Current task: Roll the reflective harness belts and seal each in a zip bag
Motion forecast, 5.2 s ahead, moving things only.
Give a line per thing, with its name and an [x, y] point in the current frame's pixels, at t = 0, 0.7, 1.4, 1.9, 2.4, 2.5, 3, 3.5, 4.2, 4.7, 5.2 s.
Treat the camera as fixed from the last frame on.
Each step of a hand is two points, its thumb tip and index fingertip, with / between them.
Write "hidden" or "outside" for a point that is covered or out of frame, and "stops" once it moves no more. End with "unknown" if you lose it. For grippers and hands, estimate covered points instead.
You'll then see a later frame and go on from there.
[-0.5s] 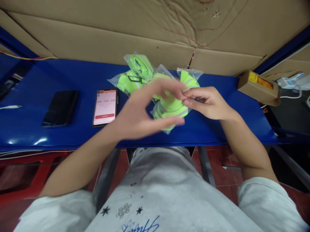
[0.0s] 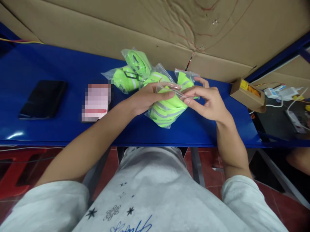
zip bag with striped neon harness belt: [167, 108] [172, 109] [170, 106] [172, 111] [173, 116] [173, 117] [172, 118] [174, 118] [177, 116] [177, 112] hidden
zip bag with rolled neon harness belt: [156, 77] [156, 77] [156, 77] [156, 77] [156, 77] [156, 77] [156, 77] [156, 77] [156, 77] [156, 77] [161, 83]
left hand: [178, 96]/[180, 90] [171, 87]/[179, 92] [173, 83]/[174, 88] [177, 90]/[176, 91] [180, 99]/[177, 97] [180, 99]/[177, 98] [179, 99]/[177, 98] [178, 99]/[178, 98] [176, 94]/[177, 96] [172, 87]/[178, 94] [168, 95]/[167, 80]
right hand: [183, 104]/[182, 101] [192, 96]/[194, 94] [191, 88]/[193, 91] [187, 93]/[188, 96] [181, 97]/[184, 100] [181, 97]/[184, 100] [176, 100]/[181, 100] [178, 99]/[181, 99] [181, 97]/[184, 98] [193, 87]/[189, 99] unknown

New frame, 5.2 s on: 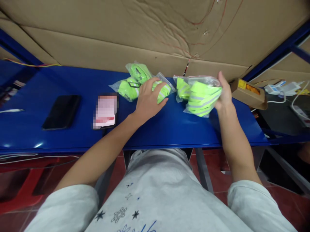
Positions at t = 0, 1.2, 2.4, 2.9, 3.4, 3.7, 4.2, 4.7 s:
zip bag with rolled neon harness belt: [161, 90] [167, 91] [168, 83] stops
zip bag with neon belt and black buckles: [139, 73] [139, 73] [150, 49] [163, 79] [158, 91] [157, 93] [161, 99] [157, 100]
left hand: [168, 99]/[167, 86] [170, 112]/[177, 102] [142, 55]/[136, 48] [144, 64]/[144, 70] [175, 102]/[170, 101] [174, 102]/[173, 97] [176, 100]/[170, 96] [165, 94]/[165, 93]

